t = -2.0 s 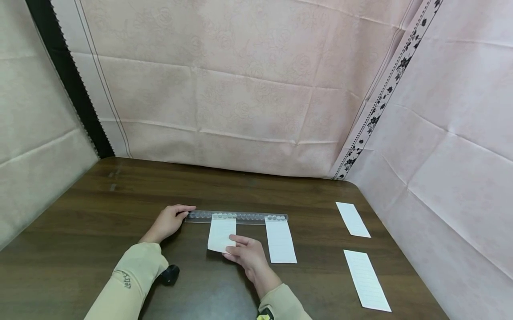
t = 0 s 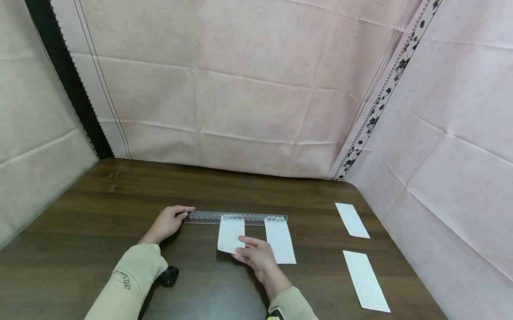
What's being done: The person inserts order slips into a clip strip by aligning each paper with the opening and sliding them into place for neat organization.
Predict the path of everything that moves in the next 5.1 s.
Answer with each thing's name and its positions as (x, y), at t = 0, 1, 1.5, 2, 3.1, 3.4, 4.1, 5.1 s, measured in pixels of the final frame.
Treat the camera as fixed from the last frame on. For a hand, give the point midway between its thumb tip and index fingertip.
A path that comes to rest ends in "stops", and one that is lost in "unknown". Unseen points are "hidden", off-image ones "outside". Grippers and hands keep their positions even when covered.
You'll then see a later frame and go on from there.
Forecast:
white paper order slip: (232, 235) (236, 234) (238, 235) (240, 235) (245, 234) (247, 234) (249, 235) (254, 235)
right hand: (235, 245) (239, 245) (242, 245) (244, 245) (249, 245) (251, 245) (253, 245) (258, 245)

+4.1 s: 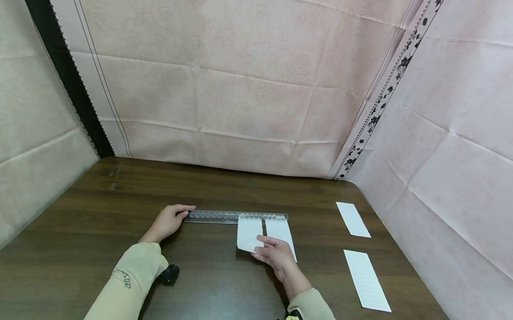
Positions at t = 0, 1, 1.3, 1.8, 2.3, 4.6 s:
right hand: (254, 244) (258, 244) (258, 243) (259, 242) (264, 240) (296, 242)

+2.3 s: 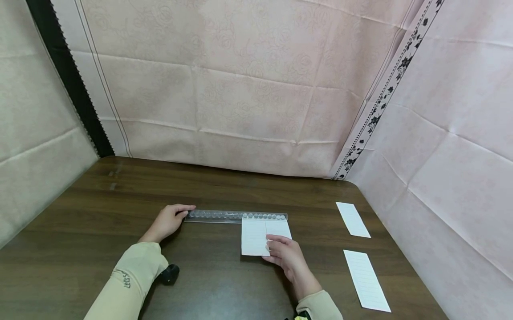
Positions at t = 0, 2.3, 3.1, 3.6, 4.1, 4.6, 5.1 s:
right hand: (264, 240) (296, 242) (307, 243) (312, 244) (317, 244) (321, 244) (327, 245)

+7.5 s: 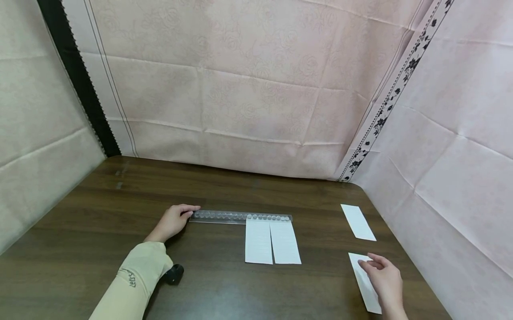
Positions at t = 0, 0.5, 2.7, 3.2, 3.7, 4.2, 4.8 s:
white paper order slip: (370, 284) (372, 284) (363, 273) (359, 267) (354, 264) (349, 259) (341, 254)
right hand: (362, 259) (367, 263) (360, 271) (355, 265) (351, 262) (346, 258) (339, 253)

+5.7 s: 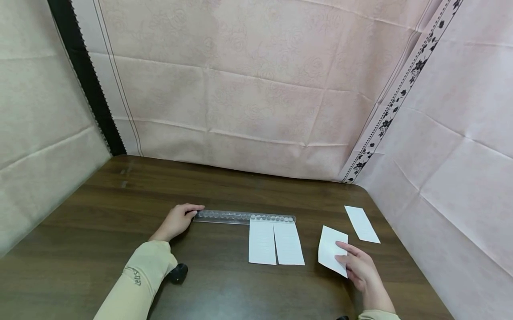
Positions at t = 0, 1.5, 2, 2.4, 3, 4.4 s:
white paper order slip: (333, 251) (318, 245) (314, 245) (311, 244) (302, 243) (291, 241)
right hand: (332, 251) (317, 245) (313, 245) (311, 244) (303, 242) (290, 240)

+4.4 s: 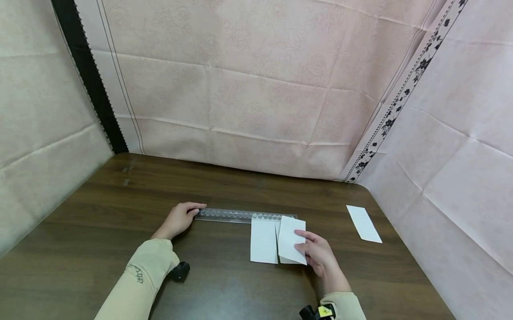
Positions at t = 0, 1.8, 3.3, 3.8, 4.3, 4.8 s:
white paper order slip: (293, 240) (276, 237) (262, 236) (258, 236) (256, 235) (252, 234)
right hand: (292, 239) (276, 236) (263, 236) (259, 236) (256, 235) (253, 233)

